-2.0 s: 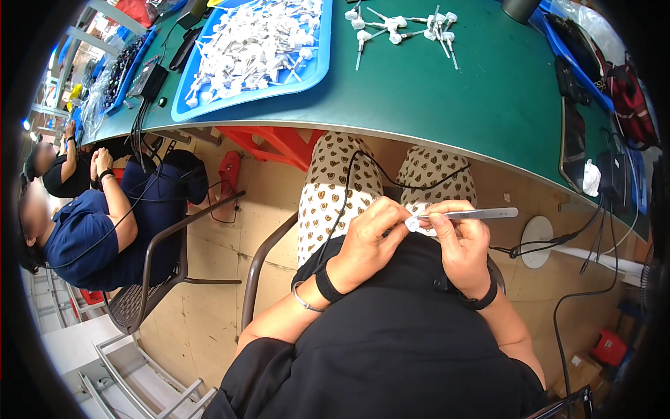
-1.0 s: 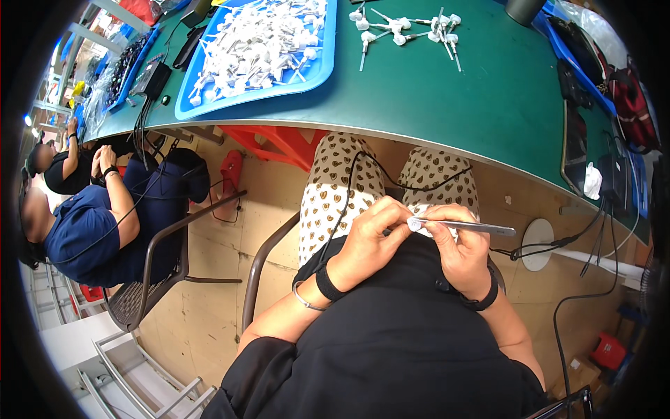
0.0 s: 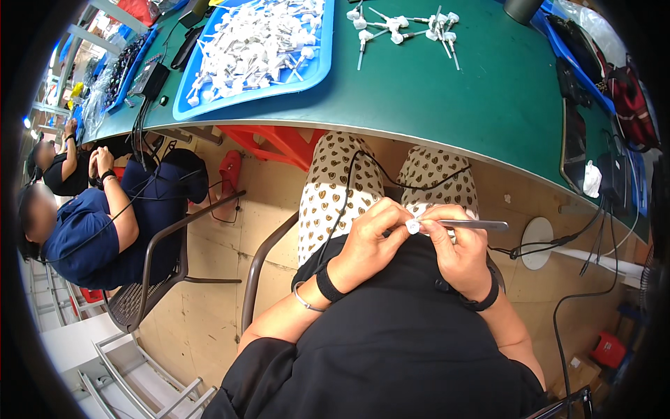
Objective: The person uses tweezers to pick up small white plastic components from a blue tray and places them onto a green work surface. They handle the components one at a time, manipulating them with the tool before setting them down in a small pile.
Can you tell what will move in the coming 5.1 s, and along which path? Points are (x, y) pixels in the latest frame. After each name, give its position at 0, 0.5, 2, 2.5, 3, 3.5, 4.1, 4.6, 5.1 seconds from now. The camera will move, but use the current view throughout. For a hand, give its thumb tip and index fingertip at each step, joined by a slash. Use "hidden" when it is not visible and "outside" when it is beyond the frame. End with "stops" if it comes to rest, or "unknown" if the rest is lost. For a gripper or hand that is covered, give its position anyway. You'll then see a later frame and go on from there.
metal tweezers: (465, 224) (468, 233) (489, 222) (488, 224) (493, 229) (481, 227) (472, 222) (472, 218) (468, 222)
white plastic pump head: (412, 226) (413, 222) (394, 189) hidden hidden hidden hidden hidden hidden
white plastic pump head: (364, 38) (364, 38) (364, 38) (364, 38) (391, 126) (410, 215) (413, 221) stops
left hand: (413, 225)/(409, 224) (408, 226)/(409, 220) (392, 187)/(390, 182) (316, 23)/(302, 6) (374, 46)/(362, 48) (408, 224)/(415, 215) (407, 229)/(415, 218) stops
right hand: (425, 221)/(426, 218) (422, 227)/(426, 217) (447, 218)/(450, 207) (444, 221)/(451, 208) (449, 225)/(457, 212) (441, 225)/(443, 211) (432, 218)/(433, 212) (434, 216)/(434, 212) (427, 221)/(430, 215)

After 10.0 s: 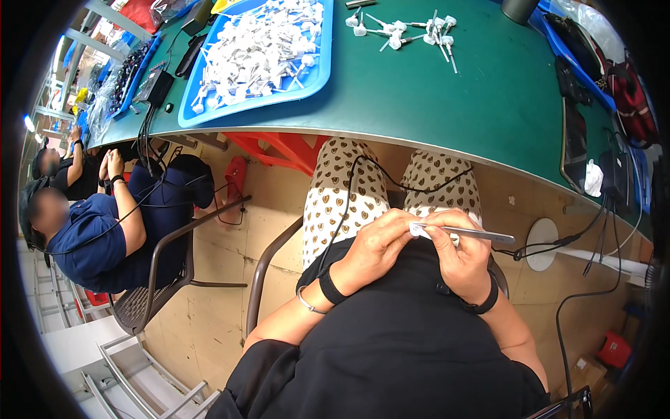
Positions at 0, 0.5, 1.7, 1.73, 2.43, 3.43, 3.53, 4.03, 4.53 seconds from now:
metal tweezers: (469, 233) (461, 240) (469, 233) (469, 233) (465, 232) (471, 232) (470, 234) (468, 238) (463, 251)

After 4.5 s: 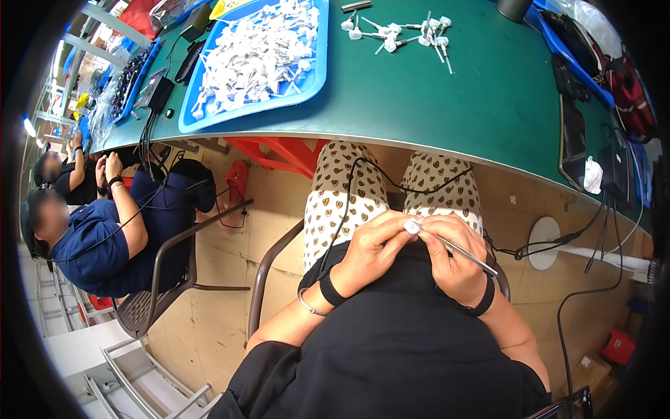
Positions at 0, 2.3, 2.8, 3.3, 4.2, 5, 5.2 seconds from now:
metal tweezers: (461, 251) (484, 250) (496, 240) (481, 229) (472, 226) stops
white plastic pump head: (424, 40) hidden (414, 16) (411, 212) (418, 220) stops
left hand: (412, 232)/(419, 218) (392, 36)/(389, 38) (406, 43)/(396, 44) (409, 218)/(418, 206) (412, 226)/(422, 215) stops
right hand: (422, 231)/(428, 224) (436, 238)/(455, 225) (448, 231)/(460, 215) (442, 226)/(445, 212) (431, 220)/(436, 212) stops

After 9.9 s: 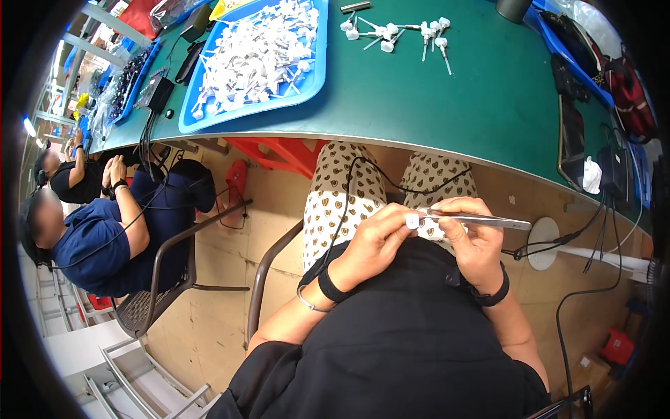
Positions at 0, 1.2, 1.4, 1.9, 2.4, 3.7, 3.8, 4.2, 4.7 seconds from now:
metal tweezers: (476, 219) (495, 217) (492, 218) (485, 221) (496, 201) (562, 143) (565, 152) (555, 213) (539, 284)
small metal cylinder: (356, 7) (356, 7) (356, 7) outside outside hidden hidden hidden hidden
white plastic pump head: (387, 46) (387, 46) (407, 61) (435, 76) stops
white plastic pump head: (353, 35) (353, 35) (353, 35) (353, 35) (353, 35) (353, 35) (353, 35) (353, 35) (395, 67)
left hand: (412, 223)/(422, 216) (397, 33)/(364, 21) (417, 45)/(380, 43) (353, 6)/(347, 5) outside unknown
right hand: (439, 219)/(442, 207) (455, 215)/(458, 204) (449, 216)/(455, 205) (442, 222)/(449, 214) (467, 199)/(469, 195) (529, 125)/(540, 116) (524, 136)/(537, 125) (513, 191)/(537, 173) (492, 266)/(522, 249)

